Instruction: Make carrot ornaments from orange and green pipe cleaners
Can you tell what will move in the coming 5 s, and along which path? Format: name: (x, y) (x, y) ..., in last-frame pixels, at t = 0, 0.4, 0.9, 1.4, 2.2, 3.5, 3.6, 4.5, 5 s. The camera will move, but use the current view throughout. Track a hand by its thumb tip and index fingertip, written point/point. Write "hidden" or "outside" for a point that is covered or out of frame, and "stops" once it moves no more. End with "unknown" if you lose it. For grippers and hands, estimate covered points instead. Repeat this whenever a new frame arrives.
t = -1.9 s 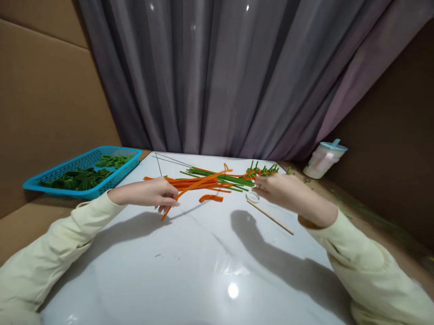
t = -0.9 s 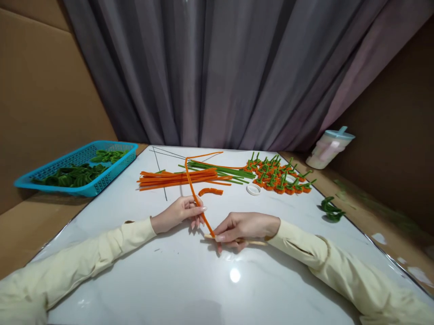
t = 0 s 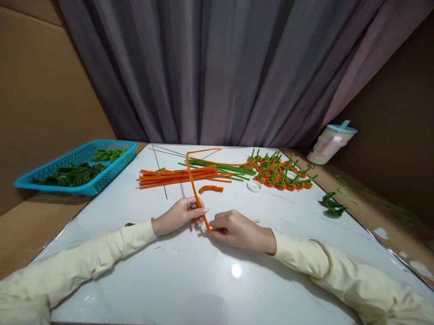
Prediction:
wooden stick: (234, 225) (236, 222) (234, 220) (234, 221) (224, 226) (223, 217) (223, 217) (233, 219) (228, 227)
left hand: (211, 211)/(203, 213) (212, 210)/(204, 215) (207, 201)/(200, 219) (211, 223)/(208, 212) (205, 229)/(207, 226) (203, 224)/(213, 222) (205, 222)/(212, 220) (204, 222)/(211, 223) (205, 235)/(218, 232)
right hand: (213, 231)/(220, 239) (216, 226)/(209, 223) (220, 227)/(206, 219) (217, 227)/(209, 214) (209, 229)/(208, 213) (211, 219)/(217, 205) (211, 220)/(218, 204) (216, 219)/(215, 213) (212, 210)/(217, 224)

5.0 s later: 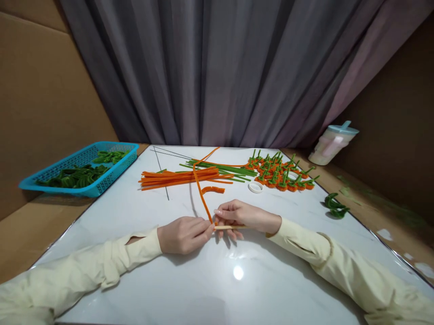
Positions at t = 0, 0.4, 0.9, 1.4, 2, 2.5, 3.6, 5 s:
left hand: (207, 236)/(219, 233) (207, 237)/(220, 233) (207, 232)/(218, 223) (210, 232)/(213, 226) (207, 228)/(216, 226) (206, 229)/(214, 229) (206, 234)/(218, 228) (211, 242)/(219, 234)
right hand: (213, 211)/(218, 225) (211, 220)/(224, 243) (212, 224)/(223, 242) (212, 221)/(222, 242) (211, 219)/(221, 239) (213, 223)/(217, 239) (217, 232)/(221, 238) (219, 233)/(234, 236)

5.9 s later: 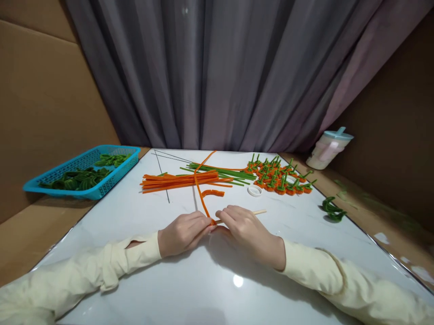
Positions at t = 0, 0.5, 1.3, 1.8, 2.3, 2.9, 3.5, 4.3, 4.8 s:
long bent orange pipe cleaner: (196, 180) (196, 179) (196, 172) (212, 193) (256, 184) (265, 179) (272, 183) (278, 189) (252, 201)
wooden stick: (240, 217) (241, 217) (241, 195) (250, 221) (231, 174) (249, 226) (246, 225) (240, 223) (247, 239)
left hand: (210, 228)/(216, 228) (210, 224)/(217, 221) (208, 198)/(202, 199) (206, 207)/(201, 207) (202, 188)/(199, 192) (210, 220)/(210, 216) (215, 220)/(211, 223) (212, 217)/(206, 217) (203, 221)/(209, 224)
right hand: (214, 223)/(220, 227) (220, 223)/(213, 219) (203, 204)/(202, 208) (213, 197)/(203, 204) (215, 195)/(208, 200) (222, 204)/(216, 212) (227, 206)/(228, 211) (226, 208)/(232, 215) (208, 223)/(215, 232)

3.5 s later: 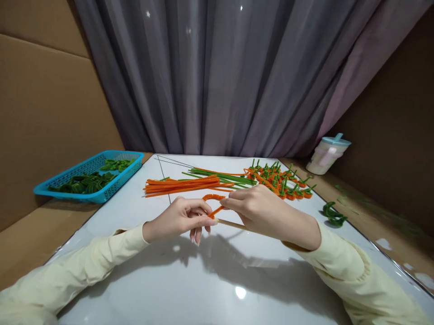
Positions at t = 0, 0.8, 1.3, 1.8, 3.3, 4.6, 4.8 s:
long bent orange pipe cleaner: (270, 187) (276, 193) (251, 204) (244, 215) (273, 215) (270, 218) (269, 215)
wooden stick: (245, 227) (240, 226) (246, 240) (232, 207) (217, 212) (219, 207) (221, 212)
left hand: (216, 223)/(212, 226) (213, 220)/(208, 220) (204, 223)/(210, 226) (200, 204)/(204, 205) (207, 202)/(205, 193) (206, 199)/(198, 220) (204, 207)/(199, 223)
right hand: (228, 210)/(229, 214) (227, 212)/(232, 218) (209, 226)/(216, 234) (200, 213)/(197, 230) (212, 200)/(221, 213) (223, 204)/(221, 213) (213, 205)/(223, 219)

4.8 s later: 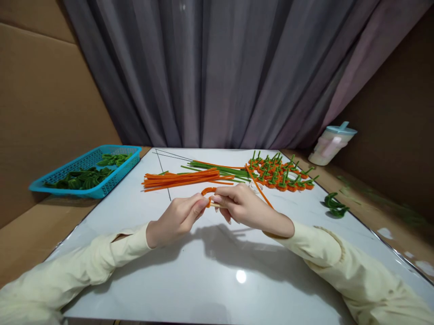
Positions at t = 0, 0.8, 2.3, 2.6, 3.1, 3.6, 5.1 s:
long bent orange pipe cleaner: (272, 208) (270, 197) (267, 184) (265, 190) (249, 199) (261, 214) (256, 214)
wooden stick: (221, 206) (227, 210) (248, 234) (247, 234) (233, 243) hidden (235, 219)
left hand: (204, 201)/(199, 217) (208, 203)/(210, 211) (209, 209)/(204, 221) (207, 212)/(205, 223) (208, 241)/(209, 235) (211, 220)/(205, 232) (204, 212)/(207, 217)
right hand: (213, 198)/(223, 213) (211, 200)/(221, 214) (224, 207)/(222, 217) (224, 205)/(215, 218) (215, 238)/(215, 251) (225, 226)/(215, 230) (218, 229)/(210, 226)

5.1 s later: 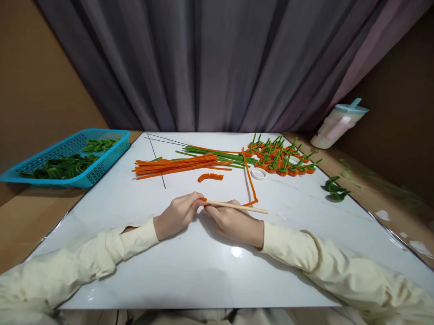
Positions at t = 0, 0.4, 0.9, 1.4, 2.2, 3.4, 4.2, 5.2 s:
long bent orange pipe cleaner: (256, 200) (257, 200) (262, 190) (258, 189) (257, 206) (256, 205) (249, 204) (240, 195)
wooden stick: (234, 207) (219, 195) (208, 205) (214, 207) (214, 207) (212, 205) (214, 216) (238, 211)
left hand: (200, 200)/(203, 205) (202, 207)/(212, 201) (201, 204)/(205, 205) (196, 206)/(204, 210) (206, 200)/(201, 211) (205, 192)/(198, 218) (188, 202)/(192, 210) (191, 208)/(213, 203)
right hand: (216, 216)/(207, 213) (217, 221)/(208, 219) (216, 207)/(215, 211) (219, 205)/(217, 211) (211, 200)/(220, 212) (221, 208)/(214, 212) (208, 209)/(205, 216) (206, 205)/(206, 221)

